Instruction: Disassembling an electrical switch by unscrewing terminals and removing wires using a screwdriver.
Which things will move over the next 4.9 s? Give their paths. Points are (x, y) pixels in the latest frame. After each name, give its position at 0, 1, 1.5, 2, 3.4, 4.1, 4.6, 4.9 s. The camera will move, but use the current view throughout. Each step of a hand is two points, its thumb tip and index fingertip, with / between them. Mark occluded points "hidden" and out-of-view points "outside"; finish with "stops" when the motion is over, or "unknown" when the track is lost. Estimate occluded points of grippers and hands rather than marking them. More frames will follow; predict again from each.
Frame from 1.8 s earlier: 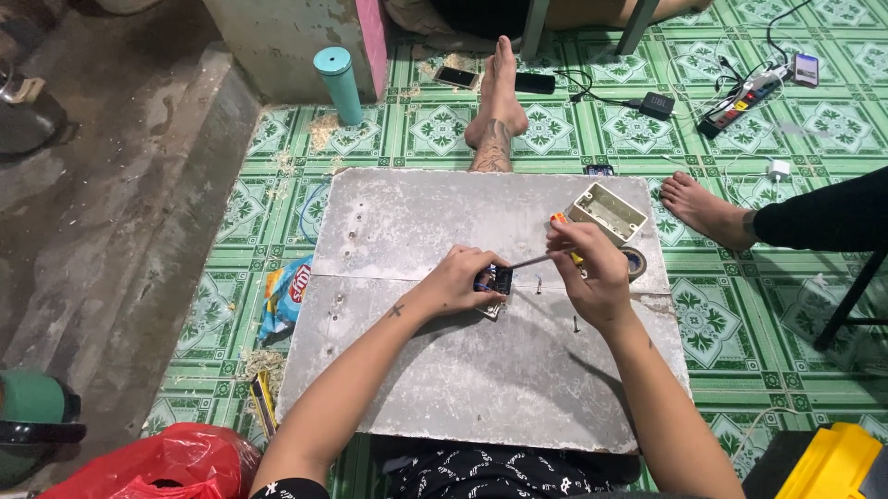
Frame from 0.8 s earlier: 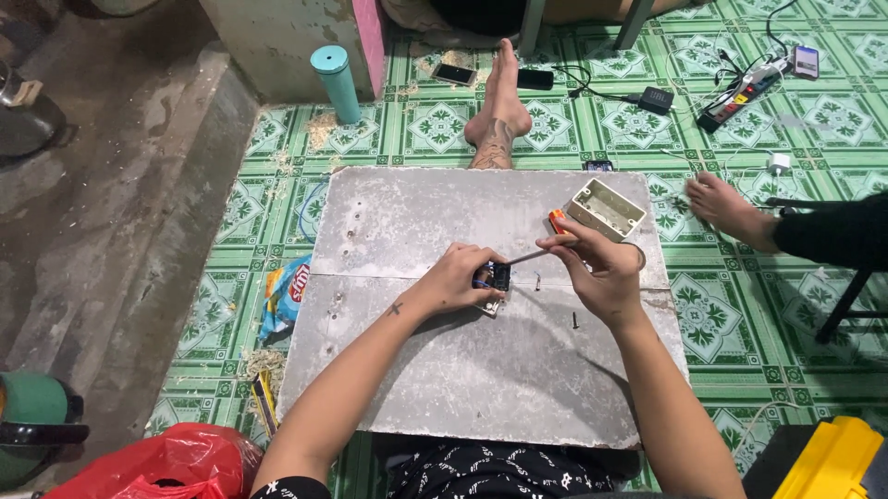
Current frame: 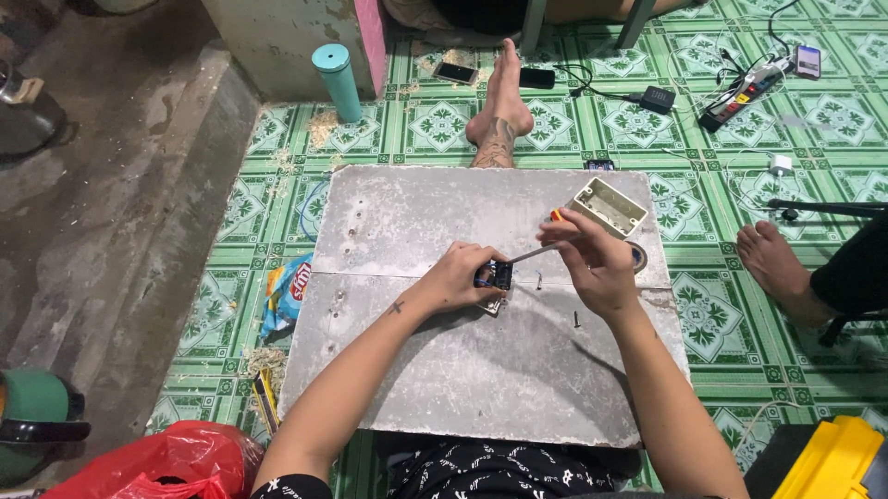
right hand: (556, 243)/(559, 208) (550, 247)/(557, 219) (549, 250)/(556, 226) (553, 241)/(562, 212) (554, 243)/(562, 217) (553, 239)/(560, 214) (555, 242)/(554, 227) (549, 245)/(559, 220)

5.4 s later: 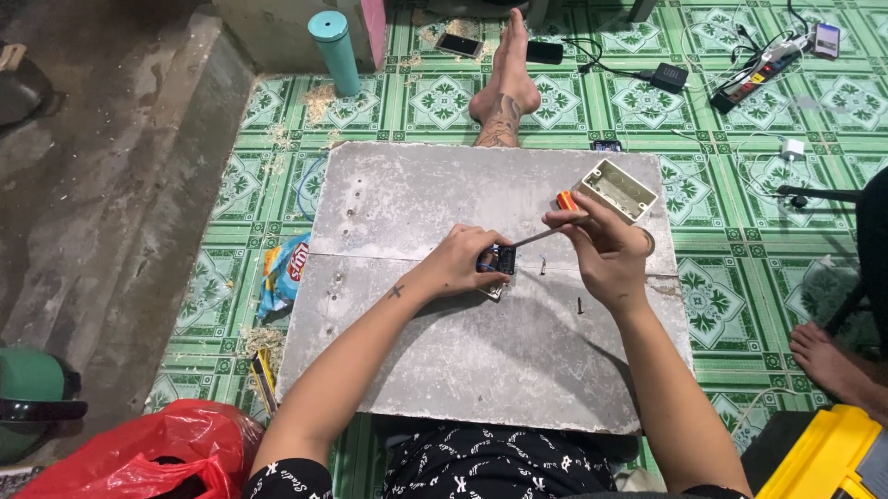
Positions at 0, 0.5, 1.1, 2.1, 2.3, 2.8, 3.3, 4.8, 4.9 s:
right hand: (561, 227)/(571, 191) (555, 229)/(569, 201) (564, 225)/(569, 186) (562, 222)/(572, 189) (561, 225)/(571, 194) (558, 226)/(567, 200) (563, 222)/(567, 192) (587, 222)/(589, 179) (590, 221)/(592, 178)

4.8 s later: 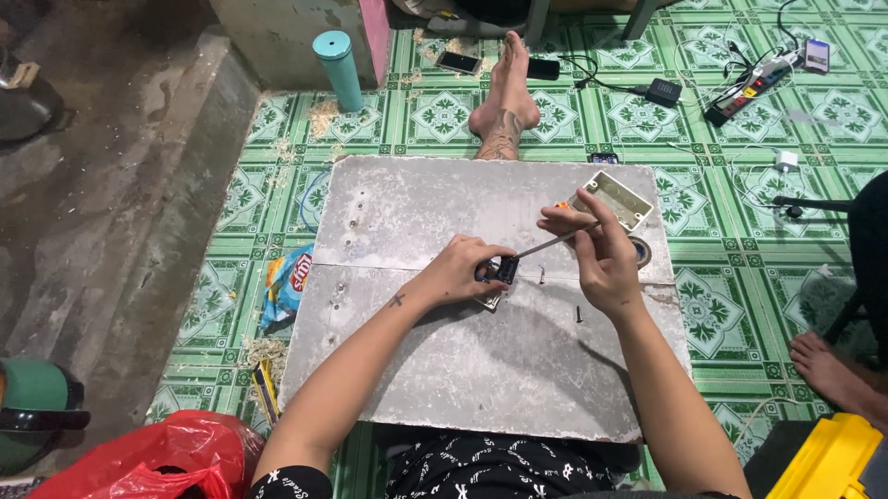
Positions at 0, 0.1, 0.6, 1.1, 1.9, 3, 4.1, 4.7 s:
cream switch plate with blue wires: (490, 283) (490, 283) (492, 285) (489, 282) (486, 277) (486, 261) stops
thin metal screwdriver: (554, 241) (553, 242) (579, 263) (567, 246) (551, 224) (538, 239) (515, 257) (514, 254)
small black switch module: (506, 269) (508, 268) (509, 269) (508, 262) (525, 257) (520, 267) stops
left hand: (505, 289)/(511, 254) (503, 290)/(513, 254) (506, 289)/(514, 254) (513, 284)/(516, 249) (497, 293)/(503, 250) (491, 251)/(493, 230) (480, 239)/(472, 248) (479, 240)/(475, 251)
right hand: (581, 231)/(581, 190) (583, 230)/(584, 188) (611, 224)/(610, 193) (533, 269)/(507, 236) (539, 271)/(524, 253) (540, 260)/(522, 264) (518, 257)/(524, 256) (521, 253)/(526, 254)

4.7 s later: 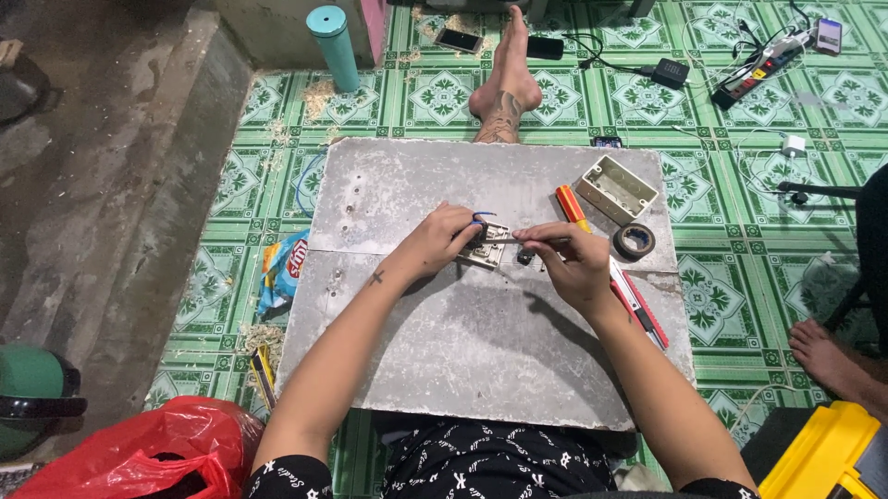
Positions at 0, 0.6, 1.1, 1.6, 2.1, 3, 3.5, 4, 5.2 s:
right hand: (525, 239)/(530, 240) (522, 239)/(529, 240) (519, 241)/(521, 239) (519, 242)/(518, 242) (521, 241)/(523, 239) (540, 249)/(534, 242) (542, 252)/(535, 243) (542, 248)/(534, 242) (538, 260)/(528, 251)

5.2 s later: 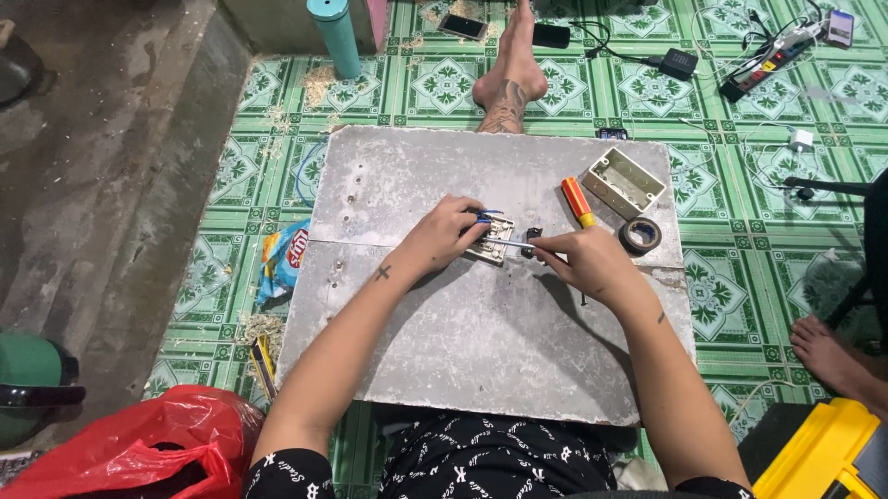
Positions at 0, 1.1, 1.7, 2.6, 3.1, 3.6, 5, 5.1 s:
left hand: (490, 223)/(478, 235) (488, 222)/(474, 238) (487, 223)/(474, 238) (488, 224)/(475, 237) (488, 222)/(475, 237) (488, 222)/(471, 239) (478, 243)/(461, 232) (477, 243)/(460, 232)

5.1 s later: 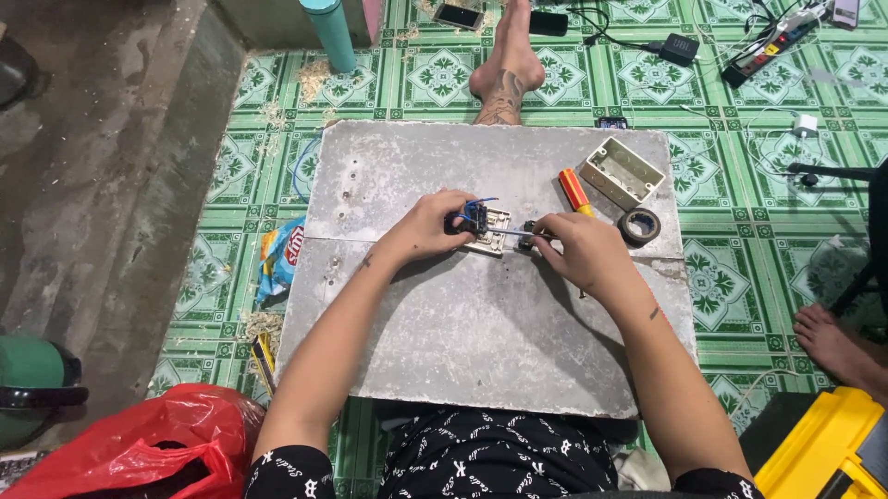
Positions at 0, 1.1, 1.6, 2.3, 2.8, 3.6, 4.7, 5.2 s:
left hand: (475, 238)/(456, 227) (476, 222)/(462, 224) (474, 224)/(460, 220) (468, 222)/(453, 219) (471, 221)/(464, 213) (474, 221)/(478, 212) stops

